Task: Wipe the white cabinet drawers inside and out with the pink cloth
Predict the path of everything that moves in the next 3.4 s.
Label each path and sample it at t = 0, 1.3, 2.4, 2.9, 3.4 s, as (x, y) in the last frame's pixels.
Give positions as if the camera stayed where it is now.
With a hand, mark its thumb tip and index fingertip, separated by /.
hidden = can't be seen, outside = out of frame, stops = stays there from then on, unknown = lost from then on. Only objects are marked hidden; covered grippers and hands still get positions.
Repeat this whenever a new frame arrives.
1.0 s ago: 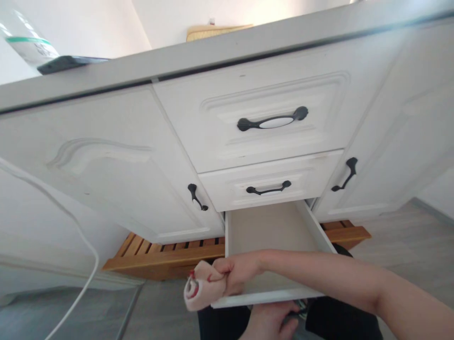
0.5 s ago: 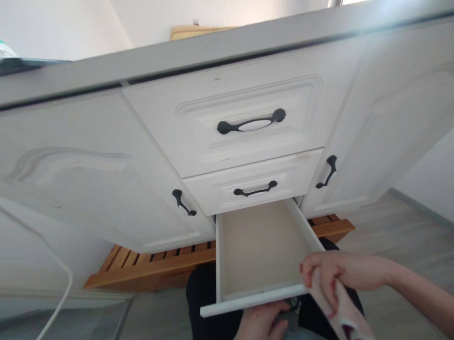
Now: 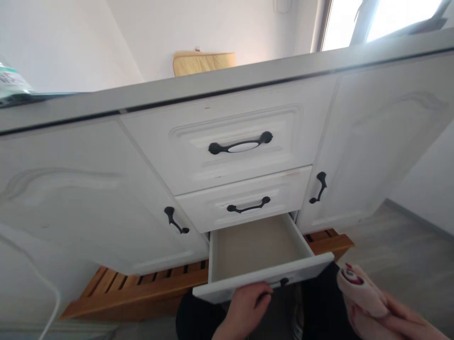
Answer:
pink cloth: hidden (188, 251) (231, 241) (217, 269) (219, 264)
white drawer with black handle: (259, 264) (253, 238) stops
left hand: (268, 300)/(275, 297) (192, 310)/(185, 300) stops

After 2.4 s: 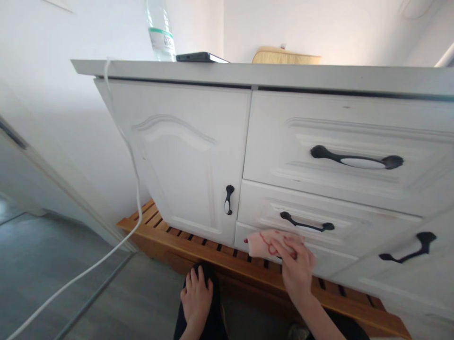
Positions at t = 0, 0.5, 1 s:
pink cloth: (268, 245) (238, 261) (242, 258)
right hand: (287, 252)/(275, 243) (249, 257)/(237, 253) (246, 252)/(238, 255)

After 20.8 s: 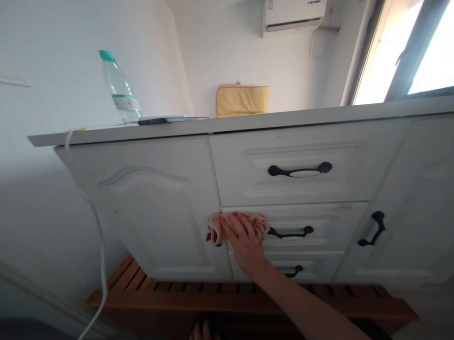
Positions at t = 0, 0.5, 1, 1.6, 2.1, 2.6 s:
pink cloth: (231, 227) (280, 258) (333, 296) (363, 330) (362, 326) outside
white drawer with black handle: (291, 267) (291, 267) (291, 267) (294, 280) (294, 297) (295, 319)
right hand: (230, 237)/(223, 225) (291, 258)/(275, 254) (347, 307)/(337, 284) outside/(370, 321) (371, 324)/(357, 299) outside/(313, 330)

